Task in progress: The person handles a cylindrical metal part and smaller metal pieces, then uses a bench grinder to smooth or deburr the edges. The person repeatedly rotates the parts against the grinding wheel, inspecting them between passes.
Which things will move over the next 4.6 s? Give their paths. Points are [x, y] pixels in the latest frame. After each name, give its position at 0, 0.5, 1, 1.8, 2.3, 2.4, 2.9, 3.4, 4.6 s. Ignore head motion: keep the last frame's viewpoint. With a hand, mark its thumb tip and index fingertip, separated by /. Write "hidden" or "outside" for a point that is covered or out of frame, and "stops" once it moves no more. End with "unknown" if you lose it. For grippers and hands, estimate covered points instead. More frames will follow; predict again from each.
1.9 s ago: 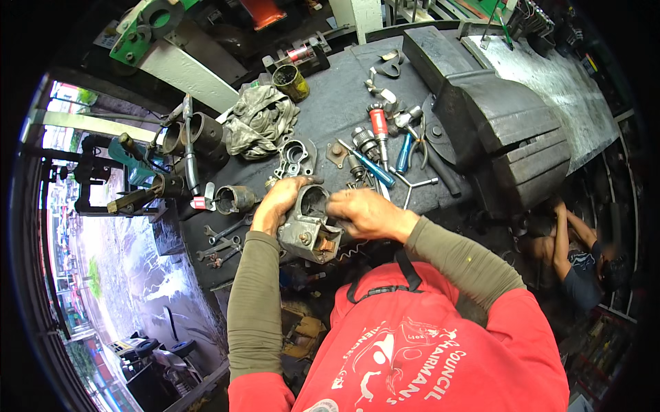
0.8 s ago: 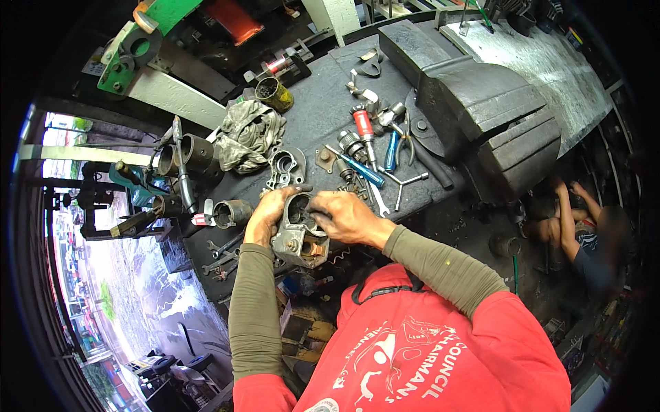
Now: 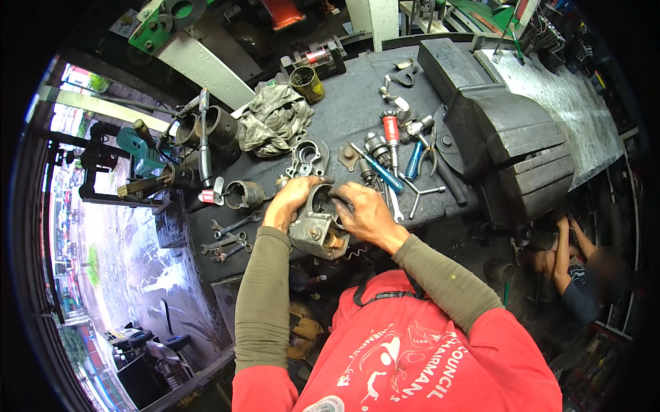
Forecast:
cylindrical metal starter housing: [319, 225] [317, 224] [314, 230] [328, 217] [326, 214] [320, 211] [281, 191] [307, 208] [304, 215]
thin metal scraping tool: hidden hidden hidden hidden [371, 201] [378, 202] [436, 190] [347, 207] [338, 231]
left hand: [321, 181]/[333, 182] [319, 182]/[329, 181] [298, 187]/[313, 170] [298, 192]/[294, 171] [299, 200]/[291, 179] [297, 198]/[288, 177] [339, 189]/[335, 158] [280, 193]/[285, 176] [286, 200]/[283, 195]
right hand: [338, 205]/[337, 195] [336, 207]/[330, 197] [329, 225]/[326, 215] [365, 244]/[359, 237] [384, 209]/[384, 202] [389, 208]/[387, 203] [438, 194]/[443, 192] [365, 211]/[356, 201] [338, 239]/[343, 227]

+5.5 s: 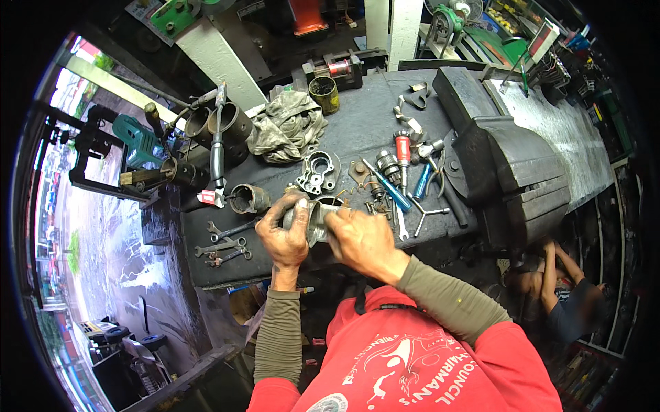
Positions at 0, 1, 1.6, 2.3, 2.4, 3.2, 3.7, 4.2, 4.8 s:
cylindrical metal starter housing: [316, 221] [324, 223] [328, 221] [327, 221] [327, 223] [302, 217] [283, 232] [294, 245] [295, 305]
left hand: [301, 204]/[300, 200] [302, 204]/[299, 199] [307, 191]/[305, 188] [306, 194]/[304, 193] [305, 192]/[304, 191] [263, 206]/[268, 195] [251, 242]/[263, 229] [269, 263]/[276, 245] [266, 329]/[270, 314]
right hand: [332, 232]/[338, 221] [347, 238]/[354, 227] [362, 228]/[368, 217] [365, 225]/[372, 212] [362, 240]/[368, 227] [439, 209]/[437, 192] [399, 390]/[386, 368] [429, 263]/[420, 246] [423, 239]/[423, 233]

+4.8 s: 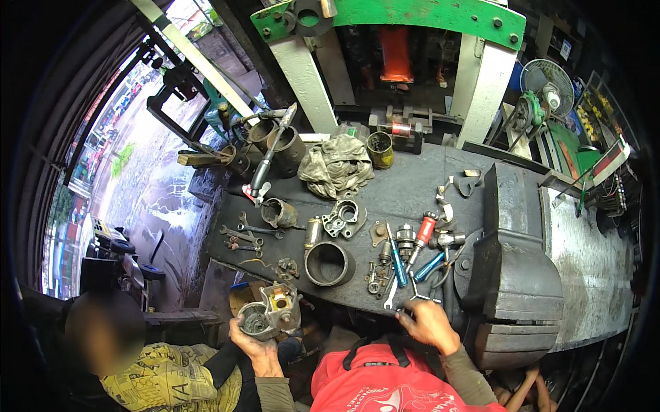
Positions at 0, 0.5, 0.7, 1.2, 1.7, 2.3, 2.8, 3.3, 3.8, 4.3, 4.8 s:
cylindrical metal starter housing: [270, 312] [271, 300] [270, 302] [305, 301] [299, 316] [263, 334] [237, 331] [222, 339] [192, 328] [146, 300] [153, 238]
flat brownish metal cover plate: [378, 233] [378, 233] [377, 228] [291, 243] [275, 276] [224, 309] [202, 309] [188, 324] [163, 318] [123, 295] [139, 229]
small metal plunger: [385, 252] hidden hidden hidden [360, 239] [338, 286] hidden hidden hidden hidden hidden
round metal brush holder: [286, 270] [286, 270] [286, 270] [286, 270] [286, 270] [286, 270] [286, 270] [290, 268] [286, 263] [193, 239] [190, 182]
left hand: [238, 316]/[247, 307] [241, 300]/[245, 285] [241, 296]/[245, 273] [297, 271]/[293, 235] [264, 278]/[281, 271] [224, 316]/[236, 308] [206, 315]/[214, 308] [194, 332]/[201, 326] [170, 325]/[177, 323] [127, 304]/[132, 299] [140, 237]/[140, 239]
right hand: [399, 316]/[404, 311] [386, 234]/[387, 230] [391, 229]/[394, 225] [311, 250]/[321, 227] [364, 243]/[363, 231] [345, 290]/[345, 287] [294, 301]/[301, 292] [287, 281]/[290, 258] [285, 263]/[288, 249] [187, 239]/[190, 230] [192, 178]/[191, 179]

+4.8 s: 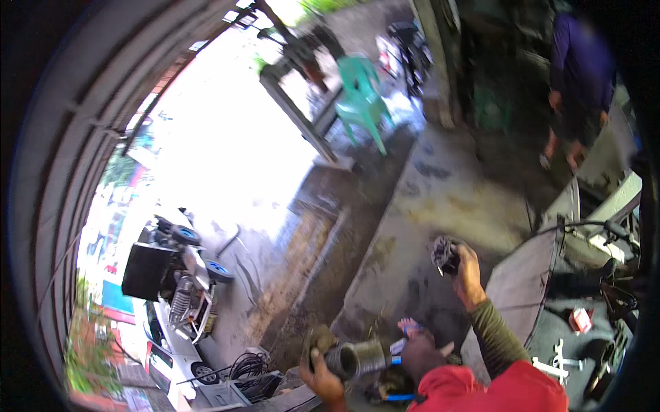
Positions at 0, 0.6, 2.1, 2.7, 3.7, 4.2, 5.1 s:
cylindrical metal starter housing: [356, 359] [298, 237] hidden [395, 41] [423, 55] [434, 73] [427, 63]
flat brownish metal cover plate: [320, 341] [278, 239] hidden [399, 44] [422, 62] [427, 69] [425, 62]
round metal brush holder: [445, 254] [366, 191] [388, 63] [424, 66] [433, 66] hidden hidden
left hand: [317, 353]/[308, 348] [283, 247]/[280, 239] [376, 51]/[378, 51] [398, 47]/[400, 48] [421, 61]/[420, 66] [426, 68]/[427, 72] [382, 48]/[381, 49]
right hand: [456, 250]/[446, 247] [368, 175]/[358, 182] [402, 62]/[400, 65] [421, 64]/[421, 68] [424, 65]/[425, 67] [444, 81]/[443, 82] [415, 68]/[415, 69]

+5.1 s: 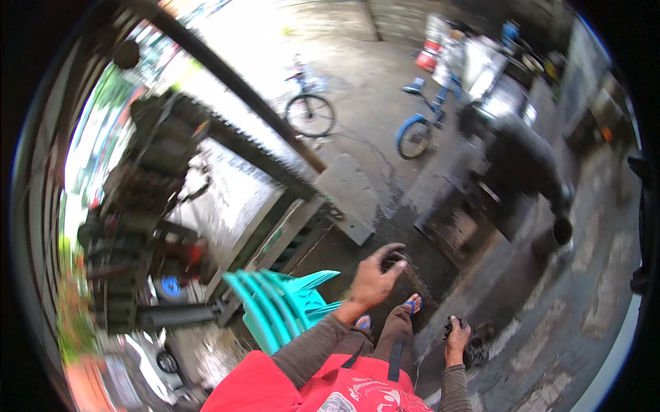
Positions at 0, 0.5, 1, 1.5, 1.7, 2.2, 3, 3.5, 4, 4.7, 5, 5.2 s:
stack of green plastic chairs: [284, 307] [255, 327] [273, 345] [246, 387] [239, 399] [239, 393] [206, 377] [204, 358] [209, 354] hidden hidden hidden
left hand: [402, 265]/[402, 250] [247, 278]/[237, 259] [258, 298]/[242, 283] [221, 380]/[212, 382] [217, 407]/[211, 411] [254, 410]/[257, 408] [254, 407]/[257, 409] outside [231, 387]/[236, 387] [283, 295]/[287, 290] [318, 247]/[321, 247] [364, 201]/[367, 201]
right hand: [453, 317]/[450, 319] [298, 350]/[307, 323] [344, 360]/[344, 330] [285, 385]/[270, 362] [244, 389]/[230, 374] [209, 376]/[208, 373] [186, 358]/[182, 354] [176, 333]/[172, 325] [283, 361]/[287, 355] [398, 363]/[401, 360] [425, 348]/[428, 349] [430, 352]/[431, 353]

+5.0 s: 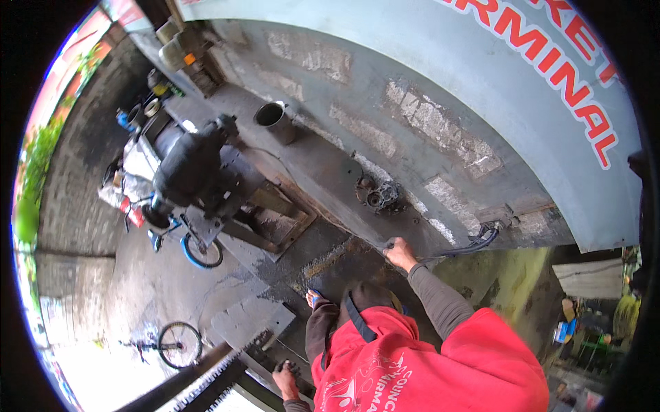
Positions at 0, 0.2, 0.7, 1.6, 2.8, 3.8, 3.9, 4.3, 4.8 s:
small metal plunger: hidden hidden hidden [418, 238] [195, 242] [189, 227] stops
left hand: [285, 360]/[286, 358] [235, 319]/[237, 315] [237, 249]/[237, 248] [211, 207]/[222, 210] [190, 247]/[196, 239] [184, 231]/[192, 223] stops
right hand: [384, 251]/[386, 247] [392, 243]/[394, 241] [398, 227]/[409, 222] [415, 229]/[416, 235] [198, 244]/[200, 239] [186, 226]/[192, 222] stops

